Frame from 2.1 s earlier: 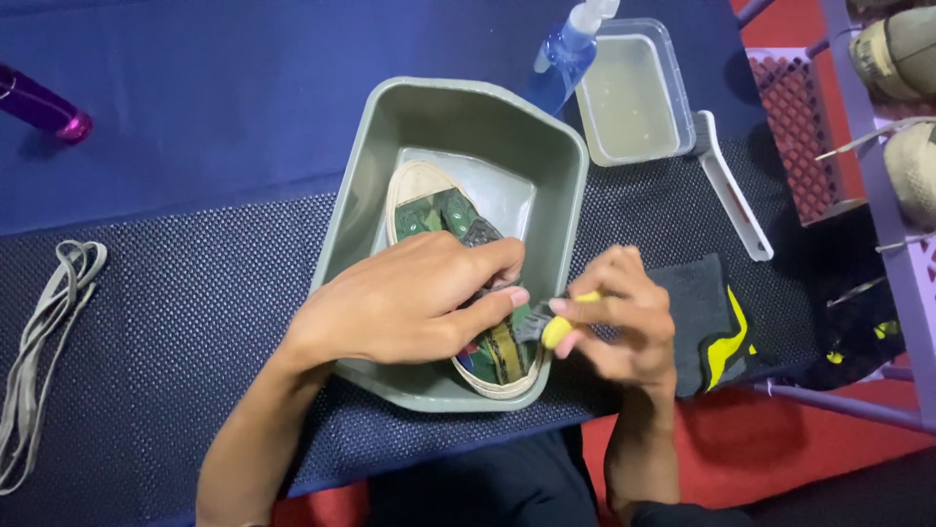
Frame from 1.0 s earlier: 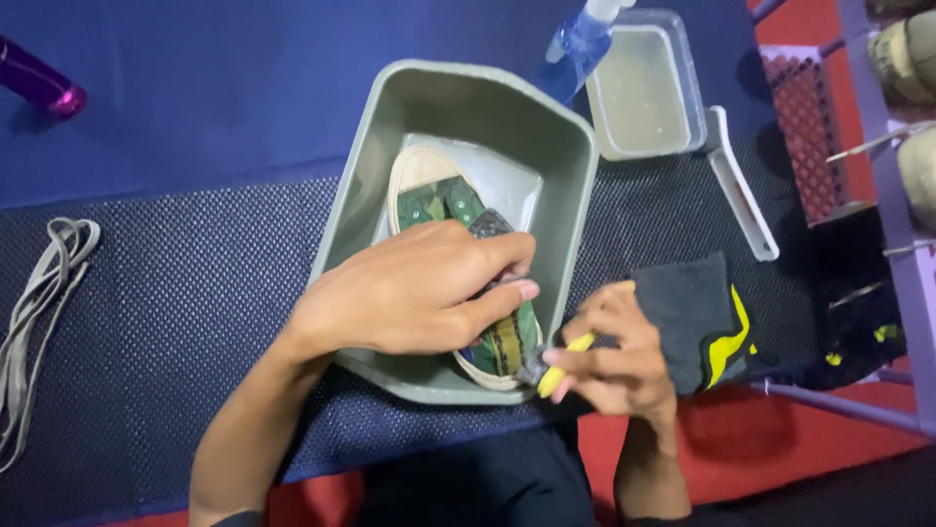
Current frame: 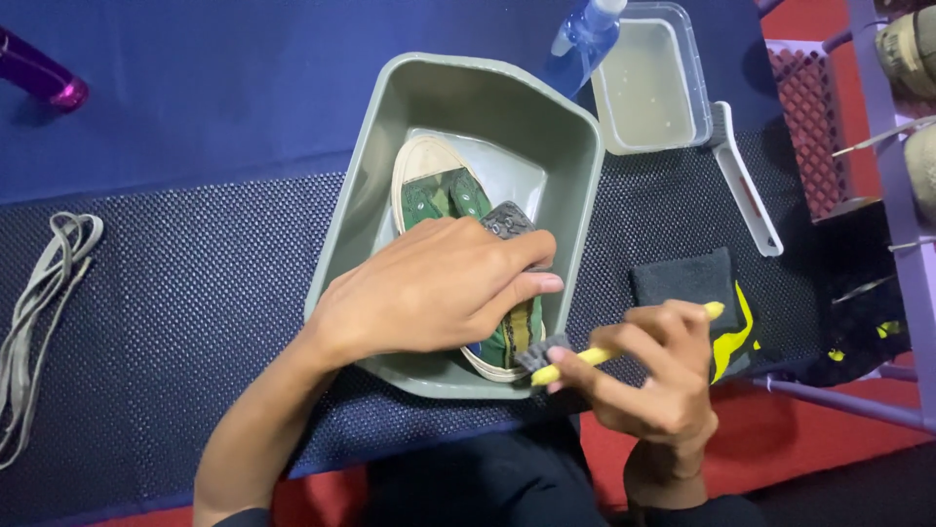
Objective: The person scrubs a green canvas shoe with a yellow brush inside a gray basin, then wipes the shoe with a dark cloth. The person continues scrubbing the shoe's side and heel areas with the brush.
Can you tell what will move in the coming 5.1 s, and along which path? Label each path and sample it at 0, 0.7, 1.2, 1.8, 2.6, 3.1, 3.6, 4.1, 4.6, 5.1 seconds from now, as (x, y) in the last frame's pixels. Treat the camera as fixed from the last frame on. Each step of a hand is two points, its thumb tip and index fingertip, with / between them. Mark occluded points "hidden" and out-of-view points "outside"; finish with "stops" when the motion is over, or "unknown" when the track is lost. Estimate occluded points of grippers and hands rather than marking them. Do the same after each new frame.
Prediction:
yellow brush: (622, 347) (638, 355) (621, 356) (622, 333) (624, 309) (614, 306) (641, 291) (634, 292) (610, 313) (648, 297)
left hand: (555, 284)/(506, 283) (576, 273)/(528, 277) (579, 278)/(532, 284) (578, 283)/(553, 277) (568, 267)/(537, 281) (563, 261)/(534, 279) (568, 265)/(547, 276) (566, 241)/(514, 290) (560, 235)/(497, 294) (542, 270)/(551, 262)
right hand: (567, 365)/(551, 358) (567, 357)/(557, 367) (550, 384)/(537, 371) (545, 359)/(534, 350) (552, 331)/(541, 322) (538, 325)/(529, 315) (570, 296)/(561, 283) (560, 292)/(552, 290) (522, 334)/(517, 315) (564, 313)/(565, 293)

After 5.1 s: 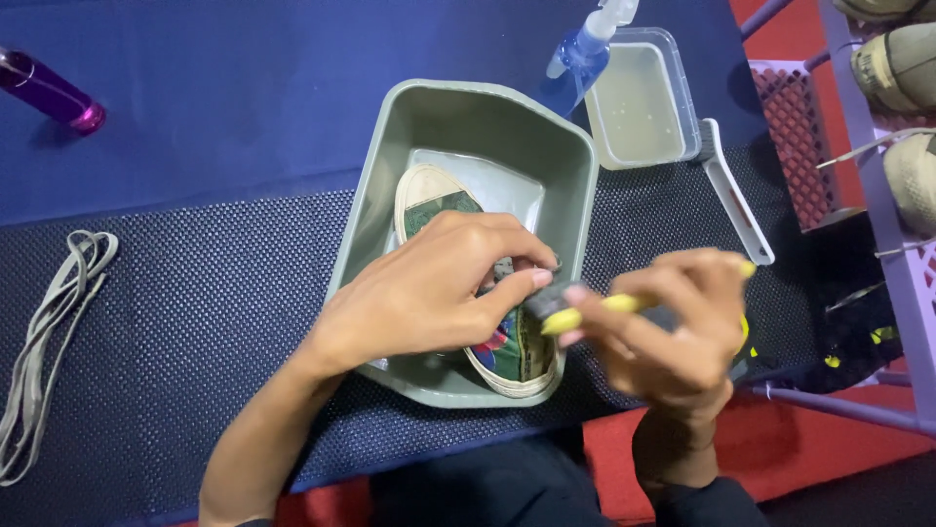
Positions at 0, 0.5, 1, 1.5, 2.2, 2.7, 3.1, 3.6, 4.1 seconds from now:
yellow brush: (642, 300) (620, 319) (638, 308) (626, 326) (619, 368) (640, 356) (647, 352) (624, 354) (612, 367)
left hand: (543, 275)/(550, 269) (536, 272)/(541, 275) (530, 267)/(530, 272) (538, 268)/(540, 273) stops
right hand: (564, 316)/(564, 298) (547, 348)/(538, 331) (570, 327)/(569, 324) (565, 342)/(563, 345) (574, 396)/(544, 379) (572, 377)/(570, 360) (587, 372)/(584, 353) (597, 381)/(562, 362) (571, 397)/(545, 373)

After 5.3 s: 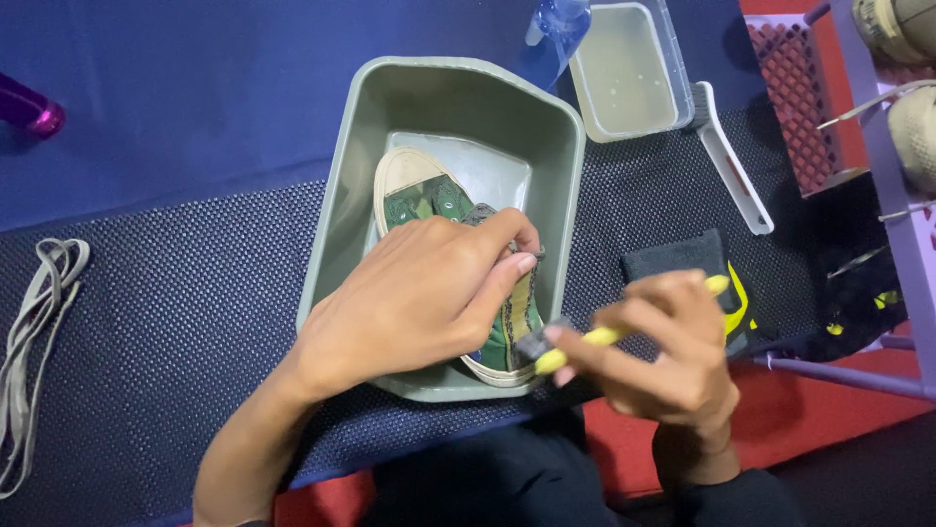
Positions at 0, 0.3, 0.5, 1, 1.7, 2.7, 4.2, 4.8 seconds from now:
green canvas shoe: (459, 266) (458, 266) (458, 266) (453, 269) (444, 271) stops
yellow brush: (627, 325) (591, 349) (601, 343) (652, 290) (614, 216) (572, 273) (564, 371) (594, 333)
left hand: (520, 262)/(520, 263) (520, 261)/(519, 262) (521, 261)/(522, 259) (515, 275)/(533, 262) (461, 277)/(513, 269) (491, 256)/(526, 259) stops
right hand: (556, 356)/(551, 334) (533, 391)/(513, 362) (537, 380)/(523, 357) (580, 341)/(583, 295) (508, 260)/(524, 282) (504, 332)/(501, 336) (512, 434)/(498, 405) (509, 381)/(505, 373)

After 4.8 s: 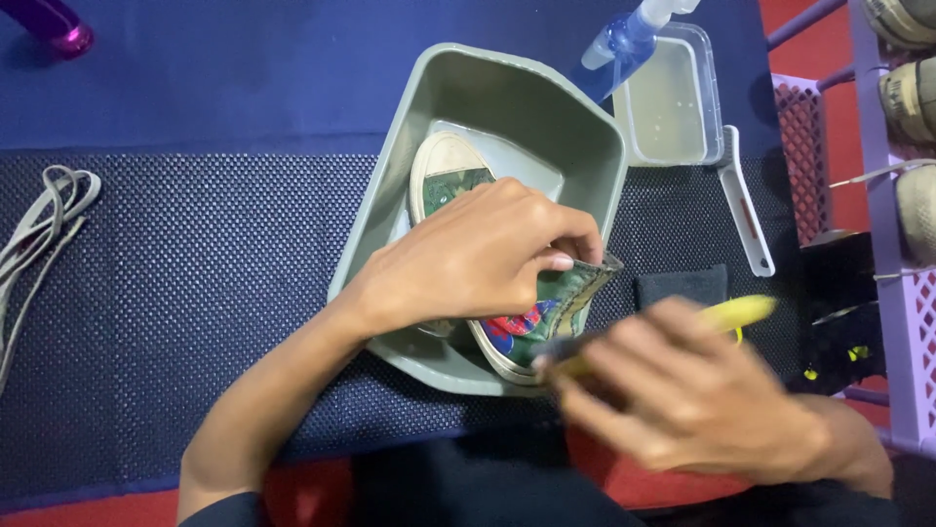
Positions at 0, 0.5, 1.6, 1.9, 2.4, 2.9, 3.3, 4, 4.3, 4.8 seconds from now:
yellow brush: (651, 341) (706, 287) (683, 275) (715, 267) (760, 275) (730, 277) (734, 274) (702, 254) (654, 279) (656, 285)
left hand: (550, 258)/(585, 269) (554, 258)/(584, 268) (552, 255)/(582, 258) (550, 254)/(583, 260) (555, 258)/(578, 268) (583, 269)/(584, 271) (560, 262)/(580, 273) (511, 287)/(569, 262) (501, 296)/(574, 269) (502, 296)/(573, 272)
right hand: (558, 378)/(552, 370) (613, 297)/(566, 309) (568, 296)/(556, 297) (599, 275)/(573, 275) (635, 264)/(622, 280) (612, 282)/(610, 291) (612, 291)/(611, 294) (609, 287)/(603, 281) (598, 300)/(595, 283) (603, 311)/(607, 286)

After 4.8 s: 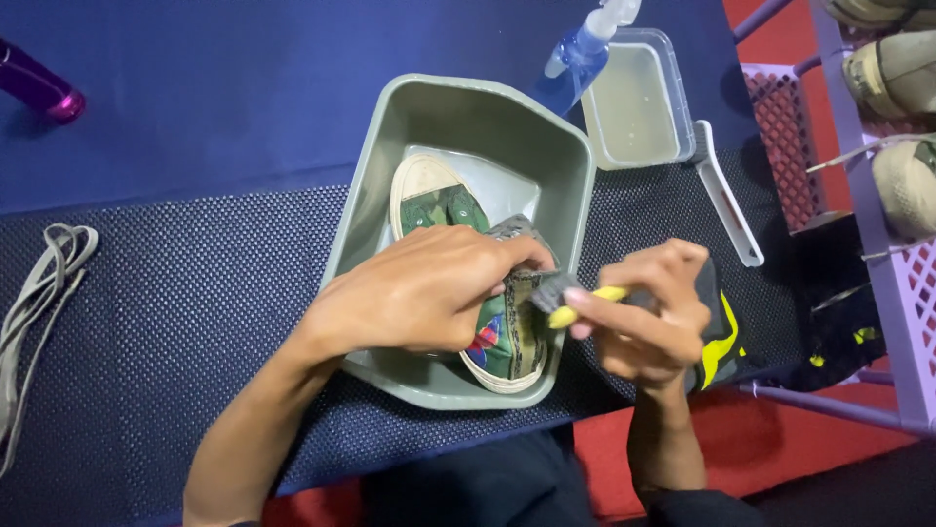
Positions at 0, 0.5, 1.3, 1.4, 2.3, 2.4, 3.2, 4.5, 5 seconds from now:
yellow brush: (617, 290) (620, 275) (603, 299) (603, 299) (602, 305) (617, 280) (609, 323) (716, 146) (674, 257)
left hand: (471, 314)/(538, 284) (469, 310)/(532, 286) (526, 287)/(538, 279) (528, 282)/(535, 278) (523, 279)/(533, 288) (520, 282)/(530, 284) (527, 280)/(526, 287) (529, 288)/(521, 291) (520, 285)/(516, 292)
right hand: (570, 320)/(571, 295) (581, 291)/(578, 277) (569, 314)/(561, 307) (570, 313)/(564, 305) (568, 316)/(560, 311) (582, 298)/(580, 289) (565, 342)/(562, 332) (657, 131)/(666, 121) (641, 258)/(638, 247)

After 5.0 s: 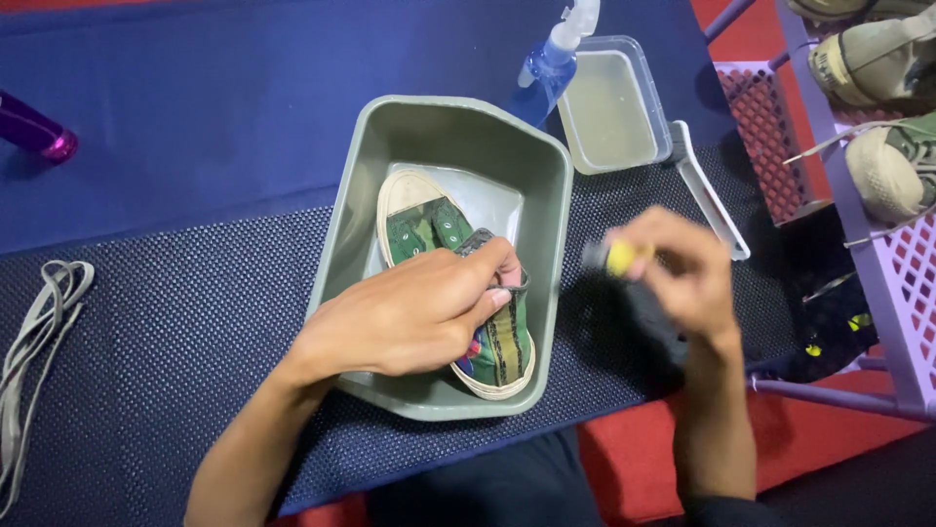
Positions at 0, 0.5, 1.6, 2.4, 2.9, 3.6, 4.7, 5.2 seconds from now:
yellow brush: (652, 256) (595, 301) (579, 334) (580, 340) (588, 341) (598, 332) (586, 340) (593, 323)
right hand: (621, 259)/(618, 248) (561, 316)/(552, 306) (545, 352)/(535, 357) (567, 345)/(539, 357) (570, 352)/(540, 364) (585, 346)/(540, 355) (558, 359)/(533, 373) (570, 336)/(536, 349)

